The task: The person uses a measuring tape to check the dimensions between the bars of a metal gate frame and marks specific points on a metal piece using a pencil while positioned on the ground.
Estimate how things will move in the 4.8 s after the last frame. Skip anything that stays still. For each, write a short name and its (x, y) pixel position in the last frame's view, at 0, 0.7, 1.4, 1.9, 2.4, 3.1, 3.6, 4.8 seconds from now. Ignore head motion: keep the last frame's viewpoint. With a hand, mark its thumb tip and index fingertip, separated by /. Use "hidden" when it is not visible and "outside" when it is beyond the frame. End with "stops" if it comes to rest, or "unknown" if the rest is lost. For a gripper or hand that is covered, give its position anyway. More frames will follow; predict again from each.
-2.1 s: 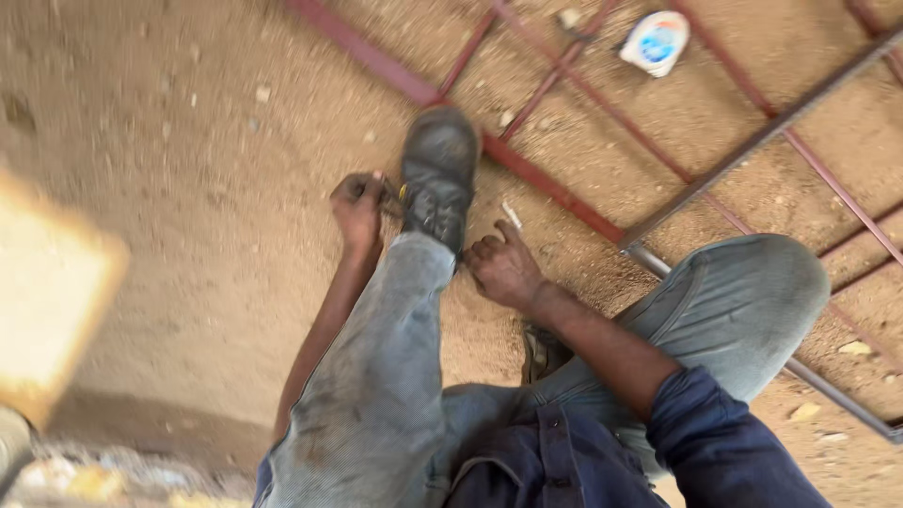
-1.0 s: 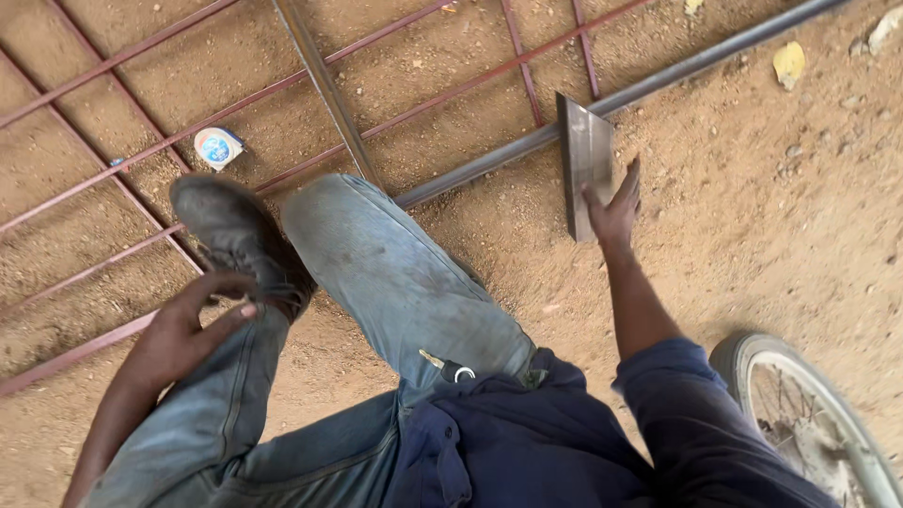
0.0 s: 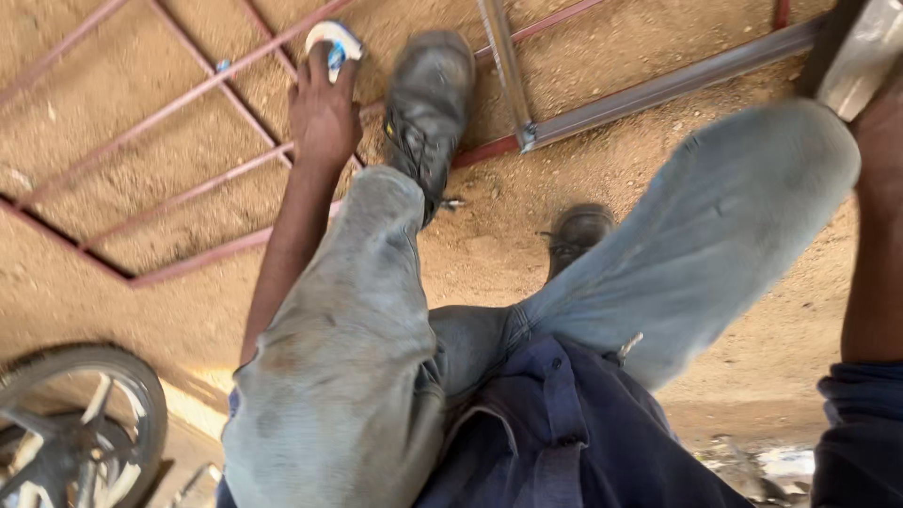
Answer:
white and blue measuring tape: (334, 45) (346, 38) outside outside outside outside outside outside
angle-cut steel tube piece: (858, 54) (827, 102) stops
white chalk pencil: (453, 203) (453, 203) (512, 163) (574, 120) outside outside hidden hidden
left hand: (355, 106)/(353, 57) (339, 54)/(354, 12) outside outside outside outside outside outside
right hand: (801, 99)/(898, 43) (505, 228)/(496, 207) (442, 197)/(447, 188) (582, 142)/(560, 98) outside outside outside outside

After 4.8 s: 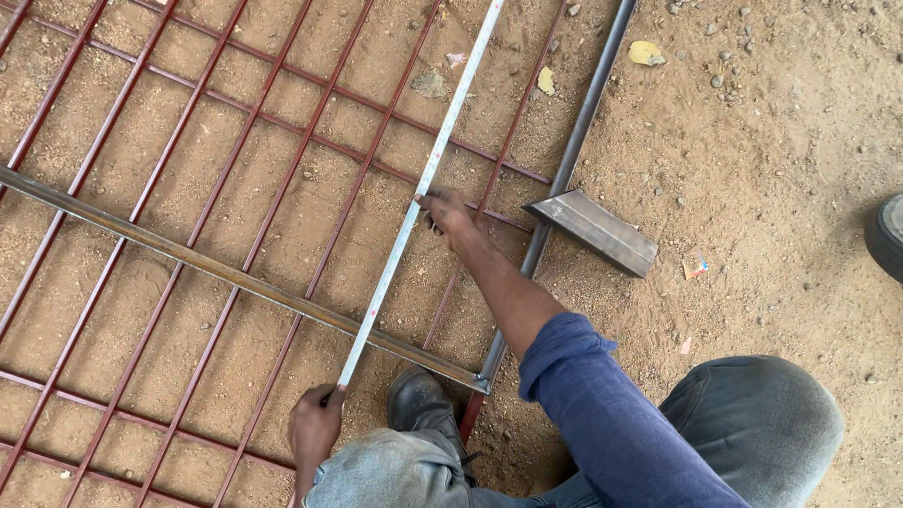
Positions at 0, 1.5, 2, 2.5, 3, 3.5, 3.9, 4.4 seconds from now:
white and blue measuring tape: (332, 398) (353, 358) (347, 363) (342, 361) (344, 359) (350, 355) stops
angle-cut steel tube piece: (597, 233) (597, 233) (597, 233) (597, 233) (597, 233) (597, 233) (597, 233) (582, 213)
left hand: (341, 390)/(336, 392) (359, 353)/(351, 351) (352, 360)/(349, 357) (346, 354)/(340, 351) (344, 355)/(343, 353) stops
right hand: (416, 200)/(415, 197) (420, 212)/(419, 210) (419, 210)/(418, 207) (429, 216)/(427, 216) (461, 250)/(457, 250) (466, 258)/(459, 256) (518, 226)/(511, 222) (591, 251)/(608, 203)

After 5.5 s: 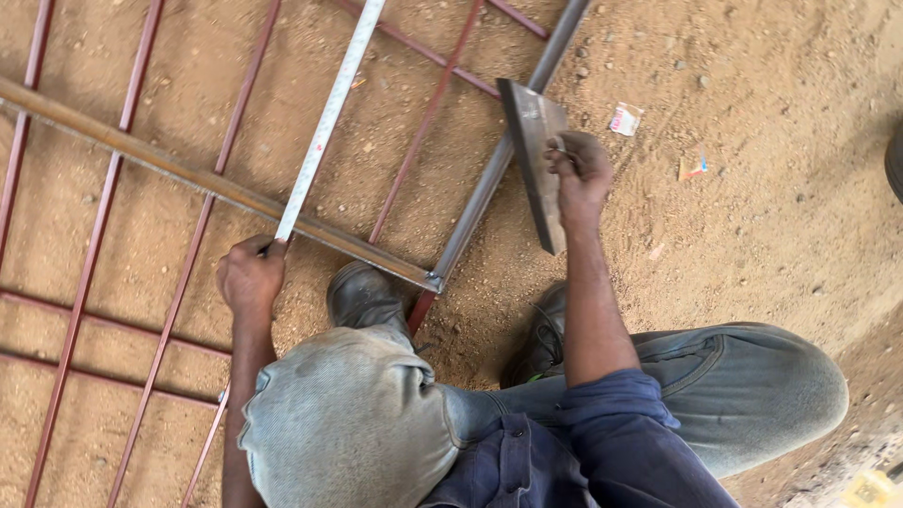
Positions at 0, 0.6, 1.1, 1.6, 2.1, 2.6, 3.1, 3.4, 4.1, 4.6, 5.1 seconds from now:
white chalk pencil: (564, 152) (546, 144) (546, 142) (551, 140) (546, 140) (548, 140) (547, 140) (549, 141) stops
right hand: (557, 154)/(561, 135) (536, 139)/(538, 137) (536, 140)/(534, 137) (541, 138)/(541, 133) (535, 136)/(533, 134) (535, 137)/(534, 133) (534, 135)/(532, 132) (543, 137)/(537, 135) (543, 139)/(540, 135) (540, 134)/(540, 133) (547, 137)/(546, 135)

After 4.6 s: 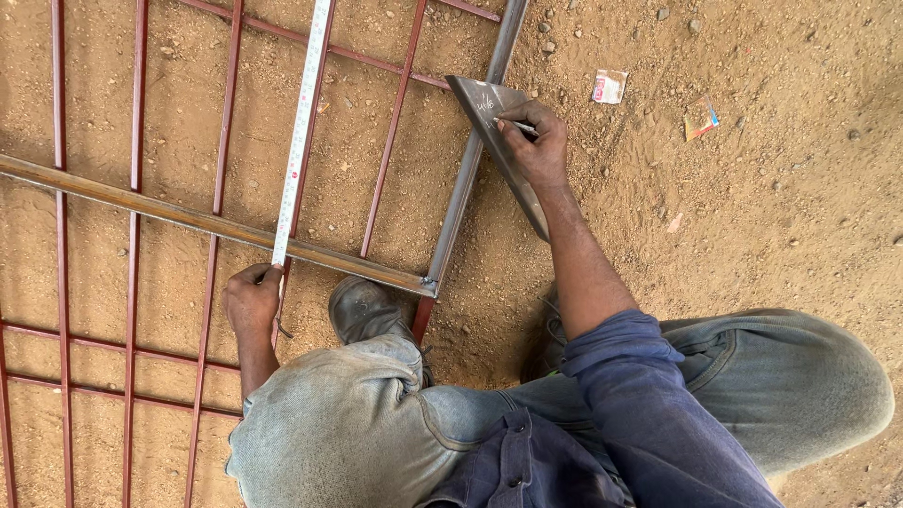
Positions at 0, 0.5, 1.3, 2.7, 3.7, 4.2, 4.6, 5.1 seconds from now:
white and blue measuring tape: (271, 275) (272, 275) (308, 301) (358, 297) (349, 292) stops
white chalk pencil: (516, 126) (522, 128) hidden outside (531, 61) hidden hidden hidden
left hand: (276, 271)/(268, 269) (276, 269)/(267, 268) (318, 294)/(312, 293) (366, 292)/(363, 290) (357, 283)/(348, 280) (357, 284)/(352, 282) (359, 285)/(355, 283) (356, 283)/(351, 276)

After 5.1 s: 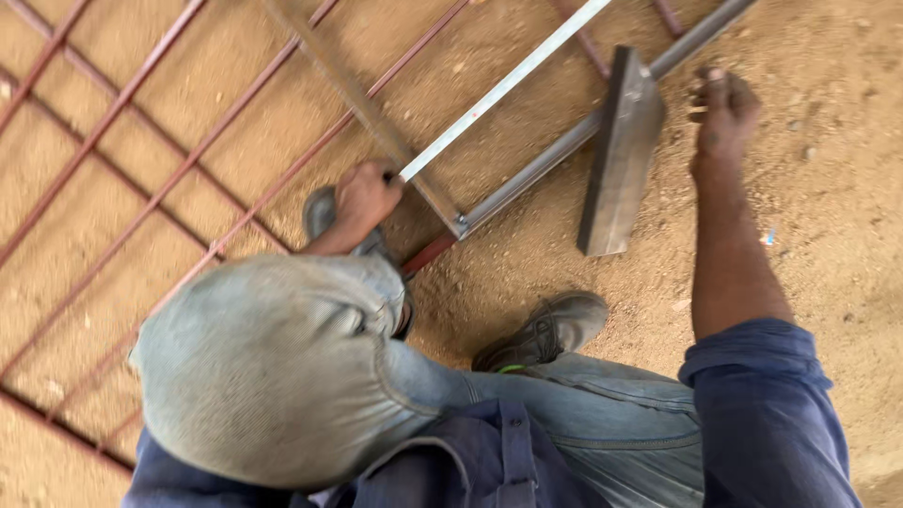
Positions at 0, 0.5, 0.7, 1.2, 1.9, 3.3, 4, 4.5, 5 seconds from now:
white and blue measuring tape: (391, 179) (395, 177) (396, 177) (378, 174) (272, 77) (269, 37) (284, 43) stops
left hand: (400, 178)/(397, 170) (393, 178)/(395, 174) (393, 179)/(395, 175) (393, 171)/(390, 162) (285, 74)/(278, 69) (269, 38)/(274, 32) (281, 51)/(284, 46) stops
right hand: (713, 73)/(699, 74) (714, 75)/(696, 78) (713, 73)/(695, 78) (733, 71)/(710, 78) (683, 146)/(674, 144) (693, 139)/(682, 138) stops

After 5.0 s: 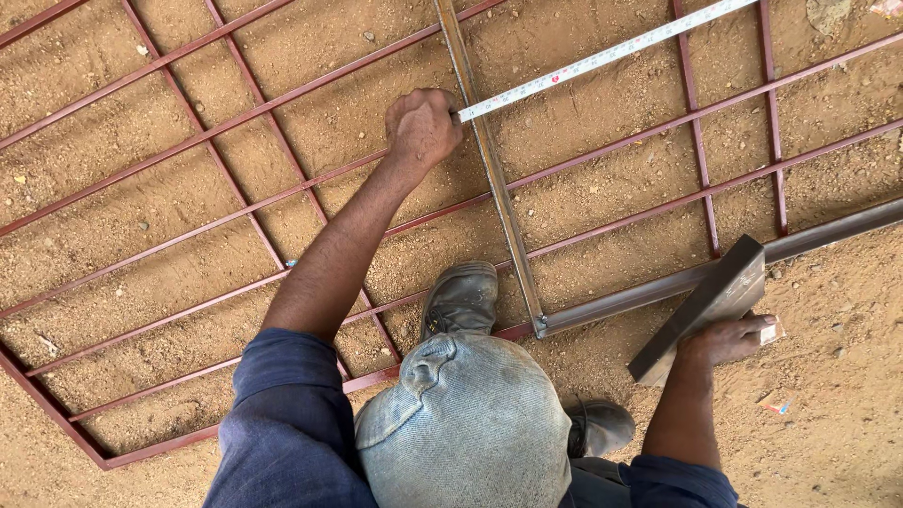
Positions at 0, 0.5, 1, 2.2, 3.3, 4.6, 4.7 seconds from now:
white and blue measuring tape: (453, 116) (454, 113) (447, 111) (430, 109) stops
left hand: (447, 120)/(451, 116) (449, 120)/(454, 112) (461, 119)/(451, 108) (436, 110)/(432, 99) stops
right hand: (779, 323)/(751, 311) (831, 328)/(804, 304) unknown

